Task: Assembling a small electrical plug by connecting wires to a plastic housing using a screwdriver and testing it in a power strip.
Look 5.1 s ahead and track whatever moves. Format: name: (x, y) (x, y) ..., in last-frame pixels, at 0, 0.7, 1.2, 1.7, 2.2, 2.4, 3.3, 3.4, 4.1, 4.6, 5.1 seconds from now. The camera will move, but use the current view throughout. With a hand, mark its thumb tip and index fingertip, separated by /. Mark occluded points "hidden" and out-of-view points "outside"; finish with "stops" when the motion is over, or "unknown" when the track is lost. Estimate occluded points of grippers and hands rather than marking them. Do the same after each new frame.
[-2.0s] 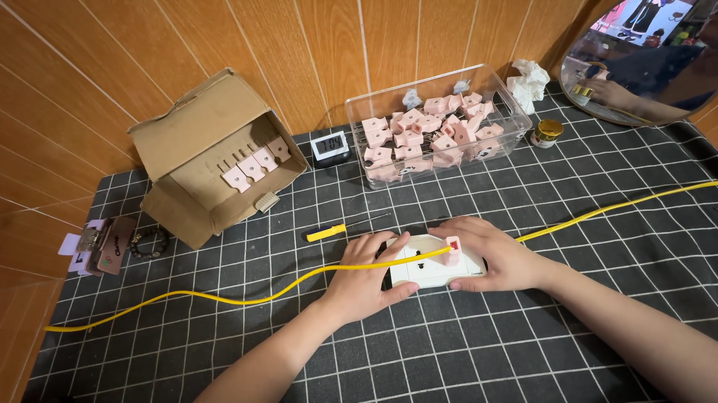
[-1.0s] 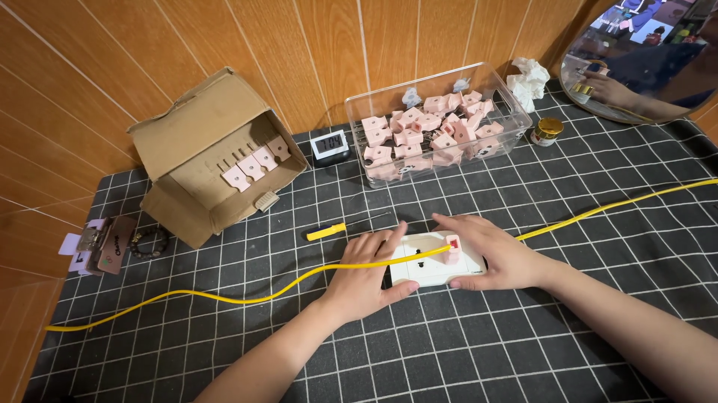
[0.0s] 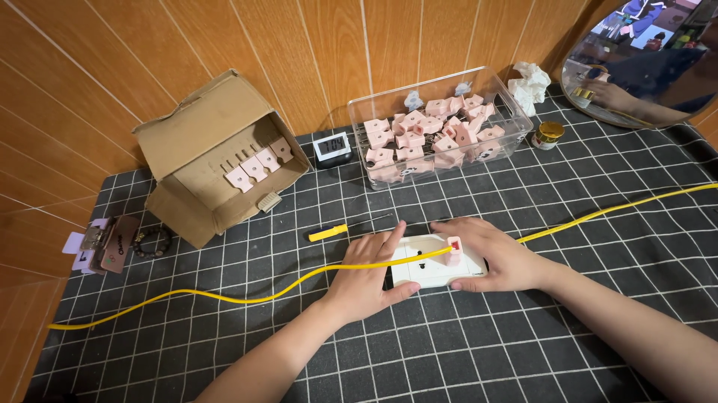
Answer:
pink plug with yellow cable: (452, 252) (452, 252) (452, 252) (435, 303) (409, 267) (405, 253) (415, 261) stops
white power strip: (435, 261) (436, 261) (435, 263) (430, 275) stops
left hand: (415, 287)/(405, 225) (415, 288)/(406, 227) (420, 296)/(421, 252) (441, 324)/(450, 306) (412, 285)/(428, 272) (409, 273)/(428, 261) (415, 279)/(432, 276) (412, 279)/(429, 279) (419, 303)/(408, 233) (418, 303)/(416, 241) (418, 304)/(416, 240)
right hand: (452, 288)/(436, 229) (454, 288)/(438, 222) (453, 295)/(440, 221) (442, 305)/(432, 235) (446, 302)/(425, 241) (445, 299)/(424, 243) (446, 301)/(425, 242) stops

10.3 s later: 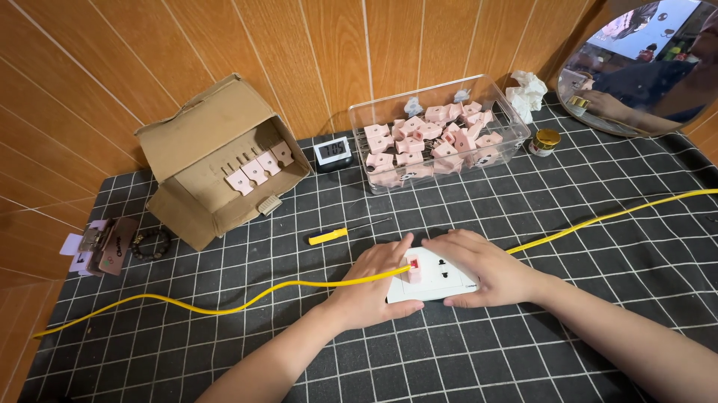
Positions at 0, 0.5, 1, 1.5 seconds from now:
pink plug with yellow cable: (414, 270) (414, 270) (414, 270) (392, 269)
left hand: (415, 306)/(414, 239) (416, 307)/(416, 241) (418, 303)/(415, 244) (393, 277)/(397, 260)
right hand: (448, 303)/(427, 243) (447, 303)/(426, 246) (445, 304)/(426, 247) (452, 311)/(441, 251)

